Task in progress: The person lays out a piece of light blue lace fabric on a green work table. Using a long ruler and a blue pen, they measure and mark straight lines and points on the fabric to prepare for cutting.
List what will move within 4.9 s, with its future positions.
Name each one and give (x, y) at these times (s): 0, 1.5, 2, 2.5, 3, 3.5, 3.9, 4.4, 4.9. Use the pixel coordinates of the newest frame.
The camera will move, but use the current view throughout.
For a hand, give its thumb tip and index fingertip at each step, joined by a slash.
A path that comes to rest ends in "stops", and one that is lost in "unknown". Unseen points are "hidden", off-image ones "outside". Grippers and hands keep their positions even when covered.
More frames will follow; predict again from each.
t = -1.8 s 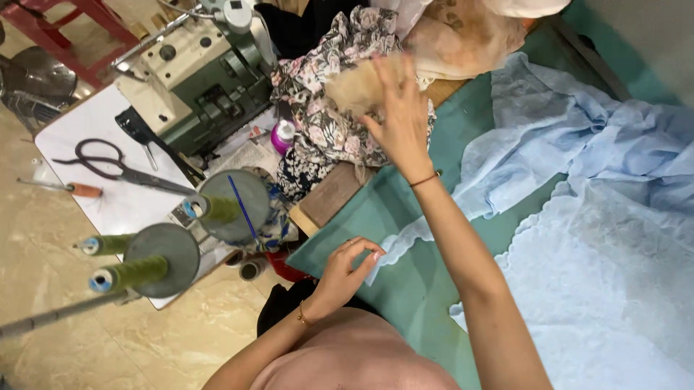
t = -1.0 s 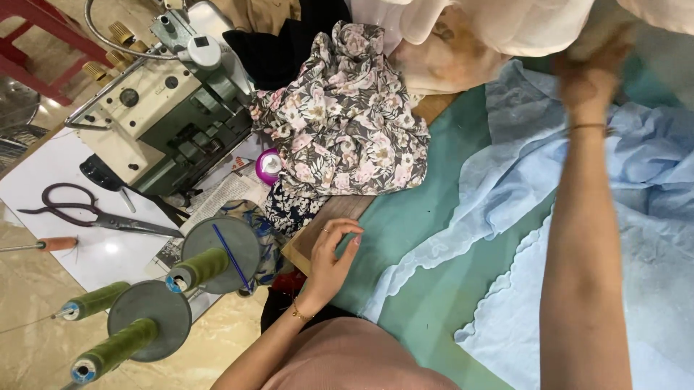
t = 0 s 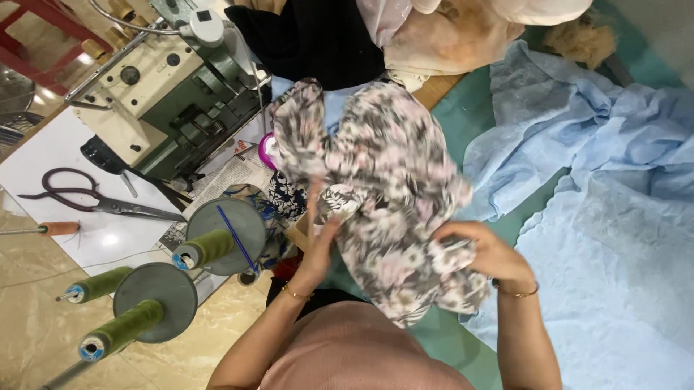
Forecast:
pink floral fabric: (385, 200) (481, 65) stops
plain light blue fabric piece: (338, 103) (381, 115) (463, 190) (454, 122) (415, 96) (422, 62) (422, 62) (422, 62) hidden
plain light blue fabric piece: (281, 88) (281, 88) (281, 88) (281, 88) (284, 81) (300, 64) (441, 188) (510, 243) (382, 117)
left hand: (334, 217)/(315, 185) (402, 160)/(402, 152) (428, 226)/(429, 225) (415, 60)/(442, 59) (295, 79)/(260, 86) (363, 89)/(359, 82) (484, 267)/(505, 256) (407, 246)/(407, 208) (349, 194)/(327, 161)
right hand: (449, 255)/(441, 234) (415, 156)/(406, 141) (500, 187)/(475, 172) (460, 164)/(449, 147) (430, 147)/(441, 122) (419, 154)/(441, 122) (425, 155)/(451, 126) (446, 135)/(473, 108) (431, 92)/(487, 71)

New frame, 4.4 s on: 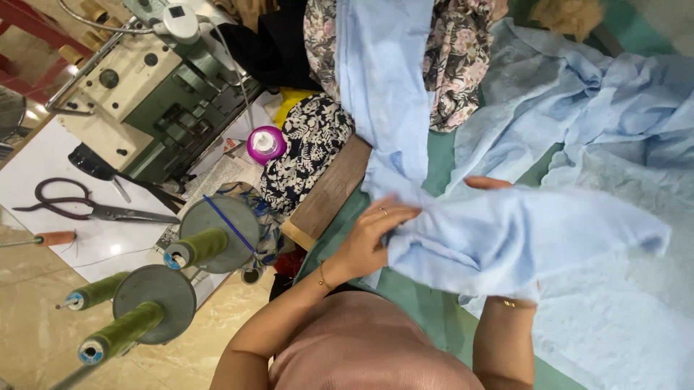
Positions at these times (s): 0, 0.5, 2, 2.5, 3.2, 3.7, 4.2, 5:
plain light blue fabric piece: (520, 238) (404, 122) stops
blue pen: (230, 222) (230, 222) (466, 344) outside (500, 389) (536, 380) outside hidden
light blue lace fabric: (623, 173) (623, 173) (623, 173) (623, 173) (623, 173) (623, 173) (623, 173) (675, 290)
left hand: (415, 245)/(414, 207) (355, 197)/(331, 167) (419, 318)/(423, 325) (465, 375)/(467, 371) (408, 353)/(408, 368) (298, 237)/(292, 232) (418, 292)/(417, 278) (480, 240)/(481, 221)
right hand: (451, 132)/(478, 103) (432, 91)/(487, 67) (434, 364)/(428, 356) (483, 376)/(478, 377) (459, 350)/(449, 353) (500, 342)/(484, 342) (539, 372)/(520, 362) outside

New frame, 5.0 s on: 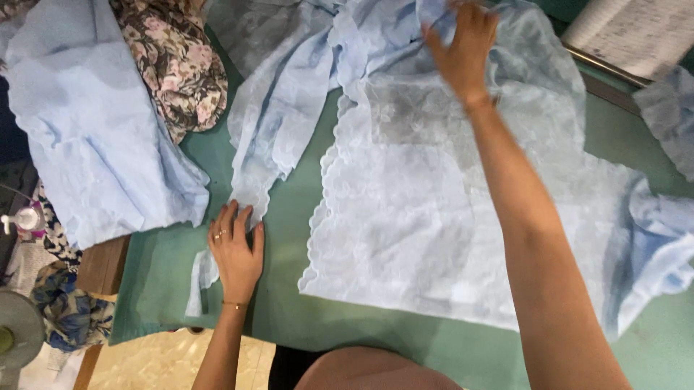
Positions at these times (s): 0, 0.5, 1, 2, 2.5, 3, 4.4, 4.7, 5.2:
blue pen: hidden hidden (435, 176) (390, 20) hidden hidden outside (648, 366) outside
light blue lace fabric: (434, 173) (429, 163) (434, 193) (421, 187) (435, 185) stops
clear triangular set square: hidden hidden hidden hidden hidden (275, 23) outside outside outside
left hand: (259, 226)/(247, 208) (256, 224)/(244, 206) (258, 221)/(244, 202) (252, 220)/(239, 203) (252, 220)/(239, 203) (261, 219)/(249, 202) (439, 327)/(451, 294) (463, 338)/(474, 306) (462, 341)/(471, 313)
right hand: (424, 31)/(449, 9) (425, 12)/(430, 2) (434, 172)/(427, 155) outside unknown

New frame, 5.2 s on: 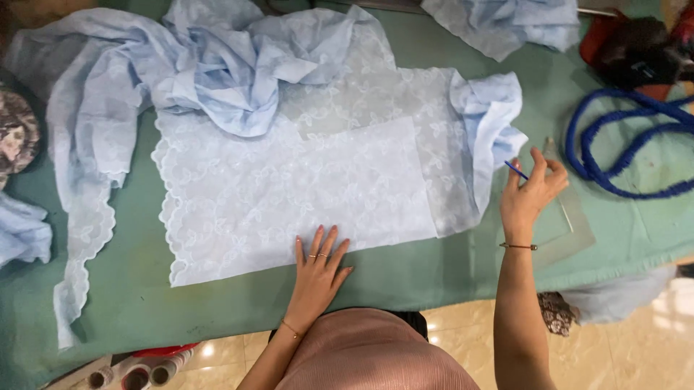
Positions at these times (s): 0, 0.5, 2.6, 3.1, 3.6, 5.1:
blue pen: (517, 171) (420, 156) (348, 160) (323, 38) (305, 27) (536, 343)
light blue lace fabric: (293, 152) (293, 152) (293, 152) (311, 151) (326, 161) (326, 161)
left hand: (352, 269)/(347, 241) (350, 252)/(355, 233) (168, 355)/outside unknown
right hand: (513, 164)/(533, 151) (422, 146)/(431, 129) (339, 150)/(336, 136) (322, 41)/(318, 31) (311, 25)/(316, 10) (506, 319)/(499, 323)

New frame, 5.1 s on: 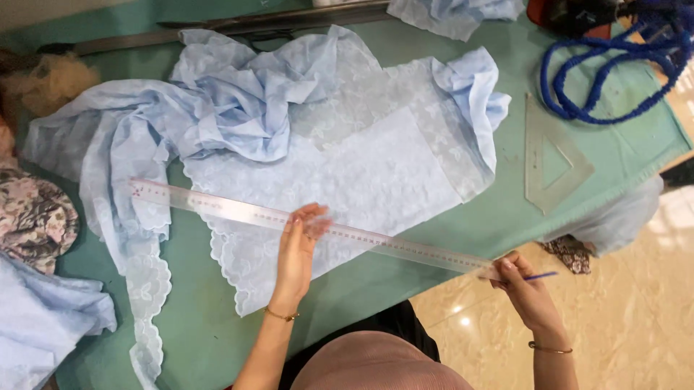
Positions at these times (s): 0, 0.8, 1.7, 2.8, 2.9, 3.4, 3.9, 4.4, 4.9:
blue pen: (537, 276) (474, 282) (473, 266) (455, 269) (461, 275) (429, 280) (427, 276) (429, 269) (437, 286)
long clear ruler: (320, 227) (437, 210) (441, 209) (432, 205) (435, 207) (406, 224) (407, 228) (416, 242) (419, 245)
left hand: (298, 219)/(310, 202) (422, 207)/(421, 197) (430, 205)/(424, 173) (423, 200)/(416, 170) (417, 203)/(410, 173) (384, 207)/(373, 181) stops
right hand: (504, 263)/(500, 269) (459, 270)/(469, 242) (461, 263)/(468, 234) (452, 256)/(459, 237) (452, 258)/(455, 236) (419, 269)/(426, 245) (417, 268)/(426, 243) (423, 268)/(432, 245) (425, 274)/(433, 255)

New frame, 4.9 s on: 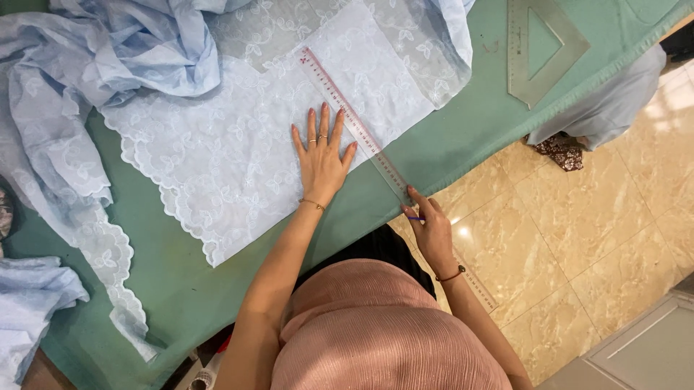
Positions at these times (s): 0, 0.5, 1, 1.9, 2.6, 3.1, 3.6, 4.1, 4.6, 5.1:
blue pen: (415, 219) (416, 218) (418, 228) (308, 154) (273, 77) (248, 23) (349, 29) (337, 23) (333, 18) (335, 6)
light blue lace fabric: (242, 100) (242, 100) (242, 100) (242, 100) (247, 102) (251, 103) (251, 103) (257, 108) (262, 107) (253, 103)
long clear ruler: (395, 179) (393, 178) (380, 173) (336, 227) stops
left hand: (355, 144)/(340, 112) (355, 145)/(343, 113) (339, 148)/(315, 115) (262, 242)/(250, 230) (219, 211)/(183, 201) (215, 209)/(181, 199) (180, 176)/(156, 166) (137, 140)/(132, 125) (143, 132)/(133, 134) (118, 120)/(113, 124)
right hand: (402, 208)/(410, 187) (401, 209)/(408, 187) (401, 212)/(411, 188) (303, 156)/(294, 142) unknown

